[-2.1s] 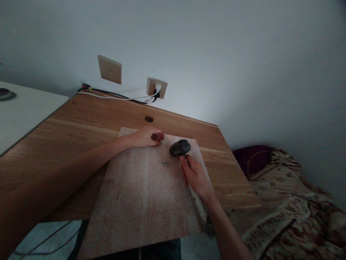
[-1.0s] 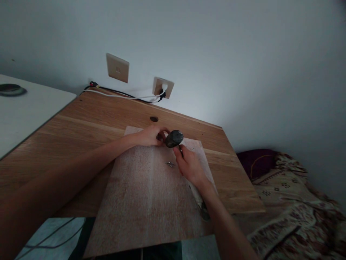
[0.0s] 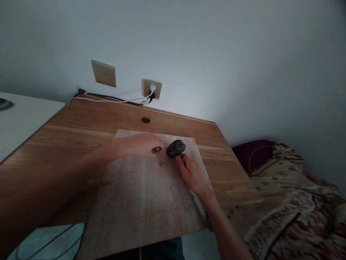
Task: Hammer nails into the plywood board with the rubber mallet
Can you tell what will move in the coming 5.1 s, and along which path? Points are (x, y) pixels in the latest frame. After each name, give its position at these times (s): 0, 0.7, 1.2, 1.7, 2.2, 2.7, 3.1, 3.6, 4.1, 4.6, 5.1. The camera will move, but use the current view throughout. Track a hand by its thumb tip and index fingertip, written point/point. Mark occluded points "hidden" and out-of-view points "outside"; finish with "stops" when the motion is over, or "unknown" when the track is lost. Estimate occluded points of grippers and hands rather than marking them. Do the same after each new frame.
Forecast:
rubber mallet with black head and white handle: (187, 170) (186, 169) (179, 164) (169, 158) (171, 160) (188, 171) (187, 171) (187, 171) (187, 171) (173, 163) (163, 157)
small metal nail: (161, 149) (152, 141) (152, 140) (149, 142) stops
left hand: (155, 153)/(156, 156) (150, 142)/(152, 144) (150, 144)/(155, 140) (150, 144)/(156, 135) (149, 144)/(156, 137) (160, 163)/(164, 168) (165, 171)/(164, 173) (160, 165)/(159, 168) (144, 142)/(146, 144) (144, 143)/(148, 138) (143, 143)/(148, 136)
right hand: (177, 157)/(177, 165) (177, 157)/(178, 165) (170, 153)/(170, 160) (160, 147)/(160, 153) (161, 149)/(162, 155) (179, 160)/(179, 167) (178, 159)/(179, 167) (178, 159)/(178, 167) (178, 159)/(178, 167) (163, 152)/(163, 159) (152, 147)/(154, 153)

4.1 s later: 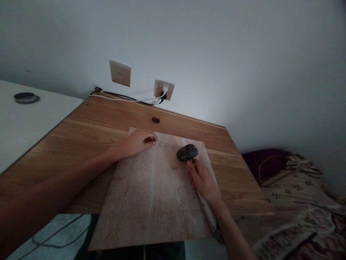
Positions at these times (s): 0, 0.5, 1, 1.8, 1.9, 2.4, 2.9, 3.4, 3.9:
rubber mallet with black head and white handle: (196, 174) (184, 165) (175, 158) (199, 177) (199, 177) (199, 177) (193, 174) (168, 156) (197, 179)
left hand: (154, 142)/(156, 143) (153, 142)/(158, 138) (153, 143)/(158, 136) (176, 176)/(173, 180) (173, 172)/(170, 178) (147, 140)/(148, 139) (148, 142)/(148, 141) (147, 142)/(151, 134) (146, 143)/(150, 137)
right hand: (187, 161)/(187, 169) (173, 153)/(172, 160) (163, 147)/(163, 153) (190, 164)/(189, 172) (190, 164)/(190, 172) (190, 165)/(191, 174) (182, 161)/(182, 171) (153, 143)/(156, 152) (195, 158)/(188, 162)

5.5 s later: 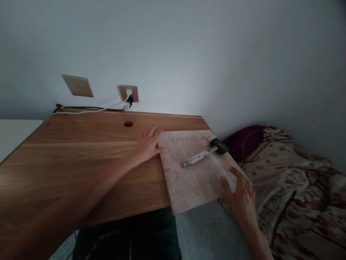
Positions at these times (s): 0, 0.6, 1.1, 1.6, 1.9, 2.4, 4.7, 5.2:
left hand: (166, 148)/(163, 132) (193, 219)/(195, 185) (189, 212)/(191, 183) (186, 205)/(184, 179) (184, 205)/(182, 178) (181, 203)/(182, 180) stops
right hand: (224, 178)/(230, 168) (242, 180)/(250, 175) (246, 179)/(254, 175) (244, 179)/(249, 176) (244, 178)/(247, 176) (253, 182)/(254, 180) (251, 187)/(250, 187) unknown

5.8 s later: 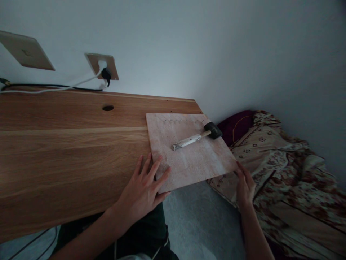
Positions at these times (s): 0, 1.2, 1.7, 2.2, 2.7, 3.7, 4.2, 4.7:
plywood board: (185, 147) (178, 148) (167, 149) (152, 151) (139, 152) (118, 154) (117, 155) (112, 156)
left hand: (167, 191)/(170, 170) (155, 194)/(159, 174) (136, 199)/(143, 177) (109, 208)/(118, 183) (89, 220)/(99, 186) (47, 242)/(54, 196) unknown
right hand: (239, 170)/(236, 162) (224, 174)/(230, 164) (219, 178)/(222, 166) (208, 182)/(209, 170) (199, 184)/(199, 172) (183, 189)/(180, 178) (180, 191)/(176, 181) (180, 190)/(178, 178)

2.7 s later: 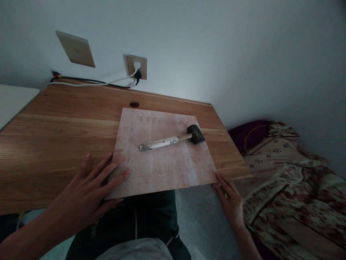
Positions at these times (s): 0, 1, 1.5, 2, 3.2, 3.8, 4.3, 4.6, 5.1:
plywood board: (159, 147) (141, 147) (139, 148) (138, 148) (137, 151) stops
left hand: (122, 199)/(131, 172) (88, 212)/(97, 175) unknown
right hand: (215, 184)/(214, 174) (200, 186)/(198, 176) (198, 188)/(194, 178) (200, 187)/(197, 176) (165, 119)/(163, 123) (153, 120)/(153, 121) (148, 119)/(145, 120) (147, 117)/(141, 119) (140, 117)/(138, 121)

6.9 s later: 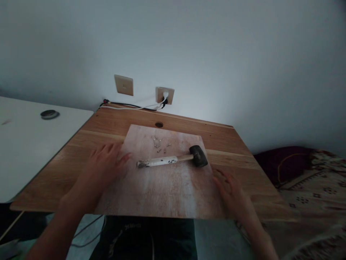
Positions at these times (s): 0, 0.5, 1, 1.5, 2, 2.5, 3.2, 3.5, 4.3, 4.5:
plywood board: (161, 169) (144, 166) (101, 156) (87, 154) stops
left hand: (129, 153)/(127, 145) (100, 159)/(99, 157) (46, 145)/(46, 147) (47, 153)/(45, 149) (87, 193)/(91, 184) (70, 182)/(59, 158) (51, 178)/(55, 153) (29, 145)/(40, 140) (14, 149)/(25, 150) (27, 151)/(33, 152)
right hand: (216, 177)/(214, 169) (194, 179)/(192, 171) (148, 172)/(148, 160) (158, 173)/(155, 179) (180, 190)/(181, 179) (178, 188)/(176, 184) (177, 185)/(173, 182) (171, 182)/(169, 179) (145, 151)/(148, 148) (145, 150)/(147, 148)

